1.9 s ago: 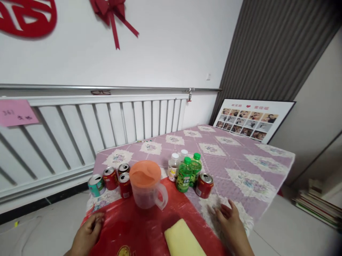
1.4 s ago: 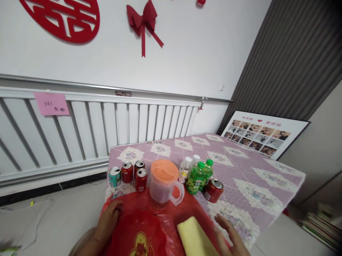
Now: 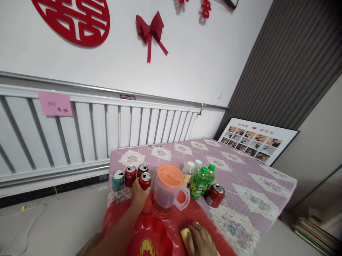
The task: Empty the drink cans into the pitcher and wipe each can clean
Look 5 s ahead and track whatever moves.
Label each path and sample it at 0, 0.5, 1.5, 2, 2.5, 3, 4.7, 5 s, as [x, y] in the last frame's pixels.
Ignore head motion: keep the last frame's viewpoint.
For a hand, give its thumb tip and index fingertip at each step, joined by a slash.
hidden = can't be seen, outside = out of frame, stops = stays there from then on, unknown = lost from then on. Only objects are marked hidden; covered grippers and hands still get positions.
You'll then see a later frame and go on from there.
red drink can: [145, 183] [144, 196] [143, 239] [144, 238] [144, 238] [143, 222] stops
red scalloped tray with gold emblem: [148, 243] [148, 243] [148, 243] [148, 243] outside [144, 243] [152, 250] [152, 250]
right hand: [188, 234]/[188, 226] [188, 233]/[187, 227] [187, 233]/[187, 227] [188, 240]/[188, 228] outside/[167, 245] [164, 249]/[164, 229] [185, 183]/[181, 196] [180, 181]/[182, 195]

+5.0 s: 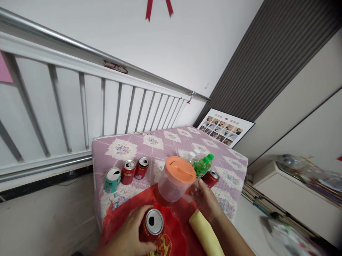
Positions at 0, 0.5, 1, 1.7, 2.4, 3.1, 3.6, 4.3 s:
red drink can: [152, 226] [154, 228] [154, 229] [153, 229] [152, 230] [155, 234] [151, 229] [151, 227]
clear pitcher with orange lid: [176, 181] [191, 183] [207, 223] [201, 251] [196, 247] [196, 248] [197, 251] [200, 250]
left hand: [147, 246]/[151, 207] [150, 251]/[154, 209] [150, 249]/[153, 211] [149, 248]/[153, 212] outside/[152, 206] outside/[150, 204] outside/[152, 206] [149, 250]/[152, 210]
right hand: [199, 178]/[198, 191] [220, 176]/[224, 195] [234, 201]/[247, 224] [220, 219]/[237, 244] [212, 218]/[228, 240] [213, 220]/[230, 243] [215, 223]/[232, 247] [216, 222]/[238, 244]

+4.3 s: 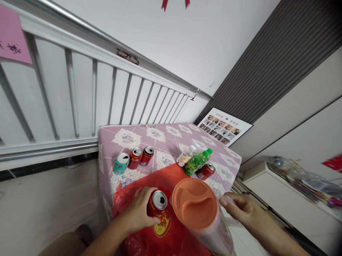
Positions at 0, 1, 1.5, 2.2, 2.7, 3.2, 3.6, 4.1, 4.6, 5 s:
clear pitcher with orange lid: [202, 217] [200, 211] [199, 210] [199, 209] stops
right hand: [218, 196]/[232, 214] [208, 190]/[223, 205] [207, 188]/[219, 205] [205, 189]/[219, 203] [204, 188]/[218, 202] [204, 188]/[219, 201] [203, 190]/[219, 200] stops

